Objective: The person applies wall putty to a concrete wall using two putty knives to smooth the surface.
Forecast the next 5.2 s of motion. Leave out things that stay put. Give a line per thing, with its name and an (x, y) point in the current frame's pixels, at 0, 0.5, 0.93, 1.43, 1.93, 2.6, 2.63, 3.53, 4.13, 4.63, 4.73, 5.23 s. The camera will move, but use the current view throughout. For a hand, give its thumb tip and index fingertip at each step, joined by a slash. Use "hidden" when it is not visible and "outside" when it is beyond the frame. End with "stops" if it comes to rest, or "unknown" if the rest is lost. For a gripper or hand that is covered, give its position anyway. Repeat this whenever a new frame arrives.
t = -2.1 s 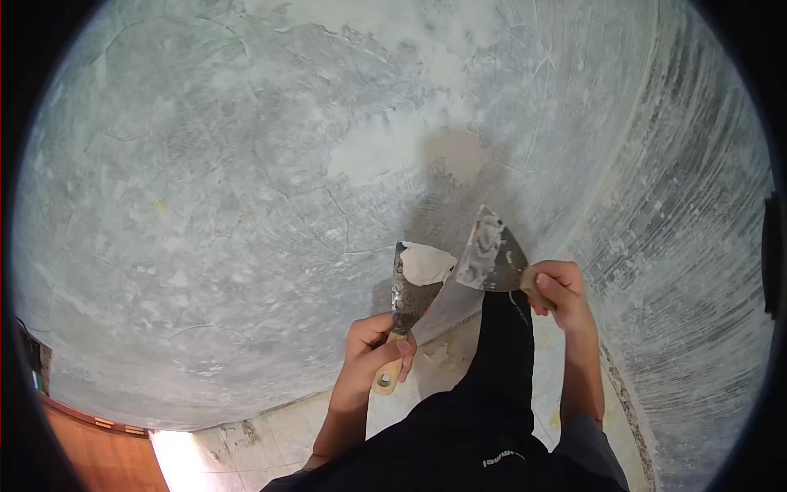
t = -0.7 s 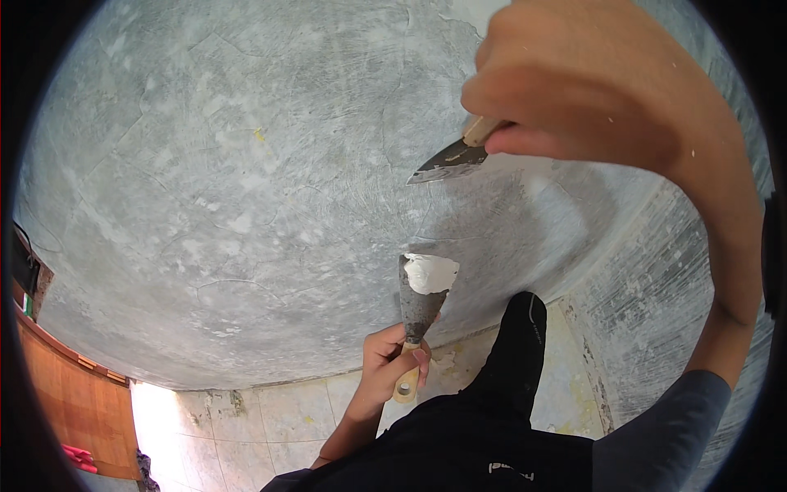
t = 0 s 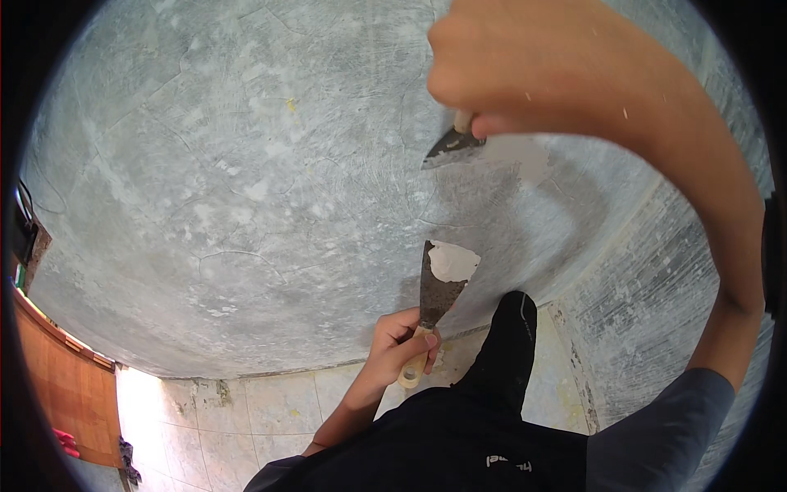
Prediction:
putty knife with light wooden handle and lump of white putty: (435, 301) (436, 303) (431, 303) (436, 297) (438, 297) (395, 308) (393, 310) (393, 310) (397, 304) stops
putty knife with dark smeared blade and brown wooden handle: (460, 138) (459, 137) (452, 67) (434, 81) (447, 97) (482, 216) (474, 217) (439, 216) (448, 236) (445, 239) (451, 222) (461, 223)
left hand: (434, 338)/(451, 313) (433, 339)/(451, 312) (429, 338)/(448, 310) (432, 334)/(450, 305) (434, 332)/(453, 304) (399, 347)/(412, 311) (398, 349)/(411, 312) (398, 345)/(409, 309) (403, 342)/(413, 304) (404, 346)/(414, 308) (403, 348)/(414, 310) (409, 344)/(419, 304)
right hand: (504, 84)/(535, 75) (514, 104)/(538, 70) (498, 37)/outside (477, 57)/(499, 2) (504, 78)/(553, 23) (499, 243)/(485, 247) (491, 241)/(478, 247) (451, 239)/(441, 246) (460, 257)/(449, 263) (459, 263)/(448, 269) (463, 250)/(452, 258) (472, 248)/(459, 254)

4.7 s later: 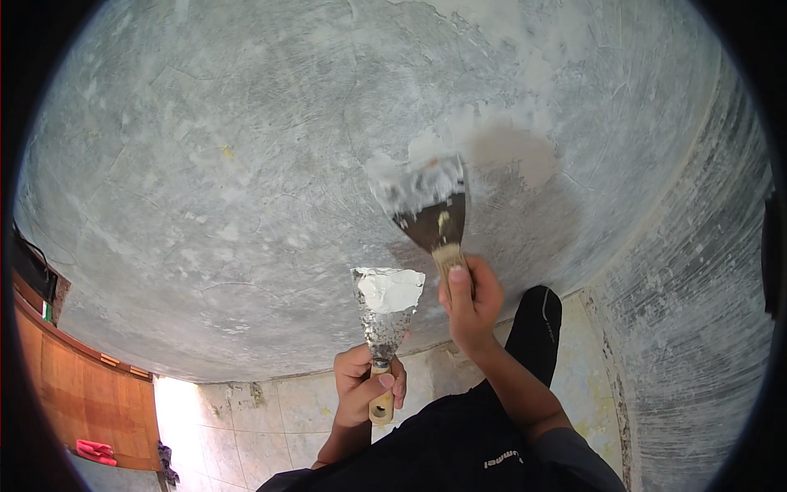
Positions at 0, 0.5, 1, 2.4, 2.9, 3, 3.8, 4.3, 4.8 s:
putty knife with light wooden handle and lump of white putty: (384, 338) (389, 334) (396, 337) (418, 325) (403, 322) (386, 320) (346, 338) (349, 339) (346, 345)
putty knife with dark smeared blade and brown wooden handle: (441, 235) (455, 234) (462, 229) (505, 299) (523, 262) (520, 242) (431, 247) (422, 255) (406, 242)
left hand: (390, 376)/(404, 334) (396, 371)/(409, 327) (402, 373)/(416, 329) (417, 359)/(423, 357) (399, 356)/(406, 353) (387, 355)/(399, 343) (358, 367)/(360, 330) (362, 370)/(364, 332) (358, 377)/(363, 337)
right hand: (456, 266)/(446, 274) (468, 261)/(456, 267) (475, 261)/(462, 268) (550, 301)/(556, 279) (559, 265)/(568, 249) (557, 251)/(563, 238) (442, 275)/(433, 279) (432, 285)/(427, 287) (415, 277)/(408, 275)

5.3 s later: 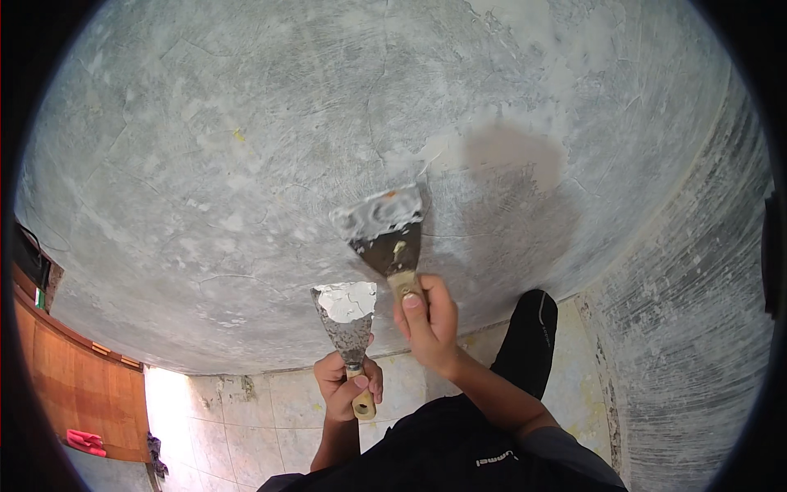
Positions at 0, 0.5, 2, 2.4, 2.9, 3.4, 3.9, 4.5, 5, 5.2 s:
putty knife with light wooden handle and lump of white putty: (352, 344) (353, 344) (352, 348) (351, 344) (350, 339) (366, 333) (374, 342) (359, 342) stops
putty knife with dark smeared blade and brown wooden handle: (397, 261) (441, 249) (419, 244) (423, 242) (420, 223) (459, 292) (468, 288) (438, 222) (433, 238) (427, 218)
left hand: (365, 377)/(369, 335) (366, 377)/(369, 335) (366, 381)/(370, 339) (364, 379)/(368, 336) (363, 374)/(369, 332) (377, 365)/(383, 331) (382, 374)/(392, 350) (370, 374)/(377, 338) unknown
right hand: (408, 293)/(402, 289) (448, 284)/(435, 284) (430, 278)/(421, 278) (431, 277)/(423, 275) (434, 267)/(422, 263) (490, 303)/(490, 302) (508, 288)/(513, 283) (453, 256)/(440, 253) (442, 269)/(431, 267) (439, 258)/(428, 257)

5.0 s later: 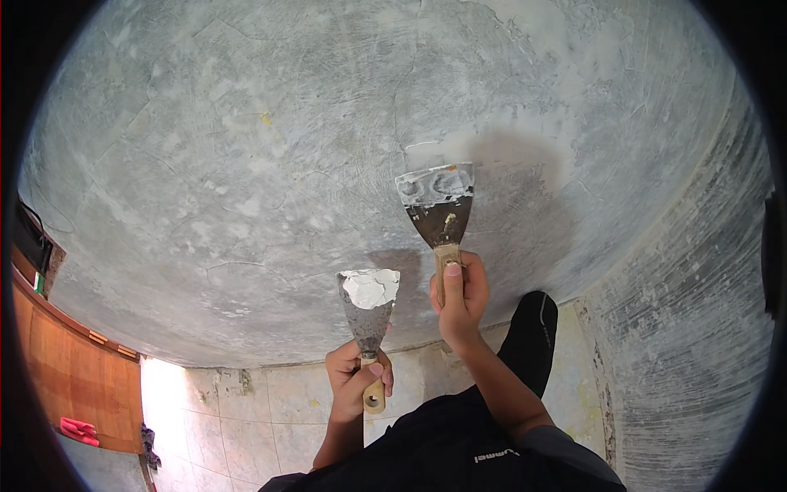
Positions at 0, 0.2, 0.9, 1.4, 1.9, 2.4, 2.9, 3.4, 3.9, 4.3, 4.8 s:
putty knife with dark smeared blade and brown wooden handle: (444, 232) (438, 212) (444, 223) (453, 210) (449, 206) (447, 203) (451, 203) (466, 196) (450, 198) (488, 249) (480, 255)
right hand: (451, 262)/(440, 261) (449, 251)/(438, 251) (453, 260)/(443, 259) (462, 252)/(451, 250) (457, 254)/(447, 253) (458, 253)/(447, 252) (461, 250)/(449, 250) (472, 244)/(462, 244) (461, 244)/(451, 246) (493, 278)/(482, 277) (495, 275)/(483, 277)

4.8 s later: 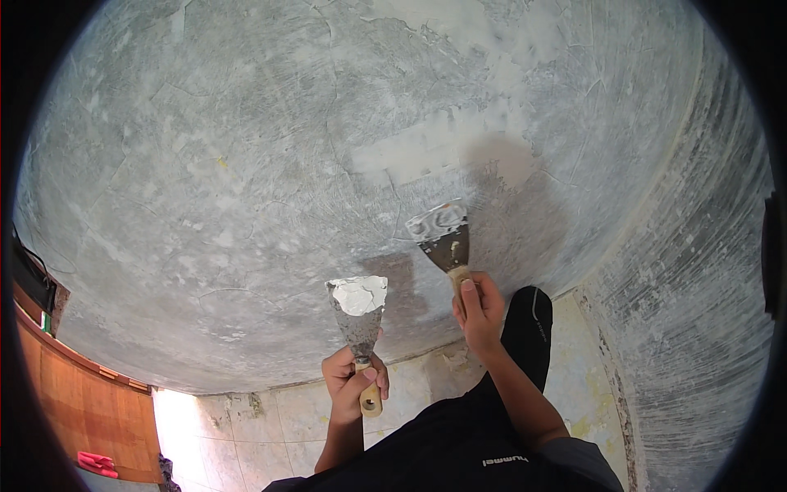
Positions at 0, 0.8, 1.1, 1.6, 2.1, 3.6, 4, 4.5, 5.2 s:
putty knife with light wooden handle and lump of white putty: (360, 338) (369, 338) (372, 338) (380, 334) (377, 336) (357, 340) (359, 342) (361, 340) (364, 337)
putty knife with dark smeared blade and brown wooden handle: (453, 258) (514, 215) (507, 185) (483, 186) (525, 204) (424, 249) (421, 259) (433, 258) (454, 206)
left hand: (372, 370)/(379, 334) (380, 371)/(387, 333) (384, 370)/(392, 331) (388, 367)/(397, 328) (386, 369)/(395, 333) (368, 373)/(376, 333) (370, 374)/(377, 334) stops
right hand: (469, 276)/(458, 279) (522, 248)/(506, 251) (521, 222)/(503, 225) (505, 228)/(496, 200) (535, 250)/(519, 230) (433, 277)/(423, 274) (429, 282)/(419, 281) (442, 280)/(430, 277) (471, 243)/(453, 238)

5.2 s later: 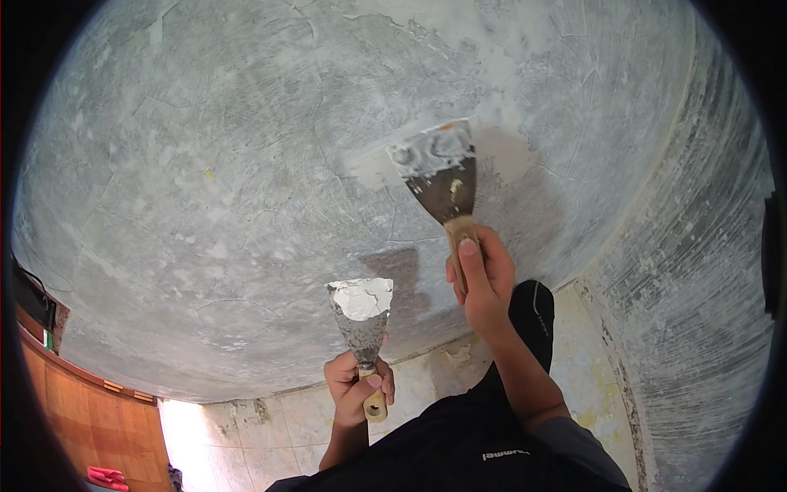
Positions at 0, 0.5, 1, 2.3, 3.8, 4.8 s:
putty knife with light wooden handle and lump of white putty: (365, 343) (360, 345) (364, 347) (376, 341) (366, 360) (372, 352)
putty knife with dark smeared blade and brown wooden handle: (453, 207) (445, 229) (430, 215) (427, 220) (428, 235) (419, 220)
left hand: (376, 378)/(384, 338) (372, 381)/(378, 340) (377, 380)/(381, 338) (386, 377)/(392, 334) (379, 396)/(385, 352) (385, 387)/(390, 343)
right hand: (471, 244)/(453, 240) (464, 275)/(445, 256) (450, 268)/(444, 227) (442, 256)/(429, 248) (441, 276)/(423, 251) (429, 255)/(423, 259)

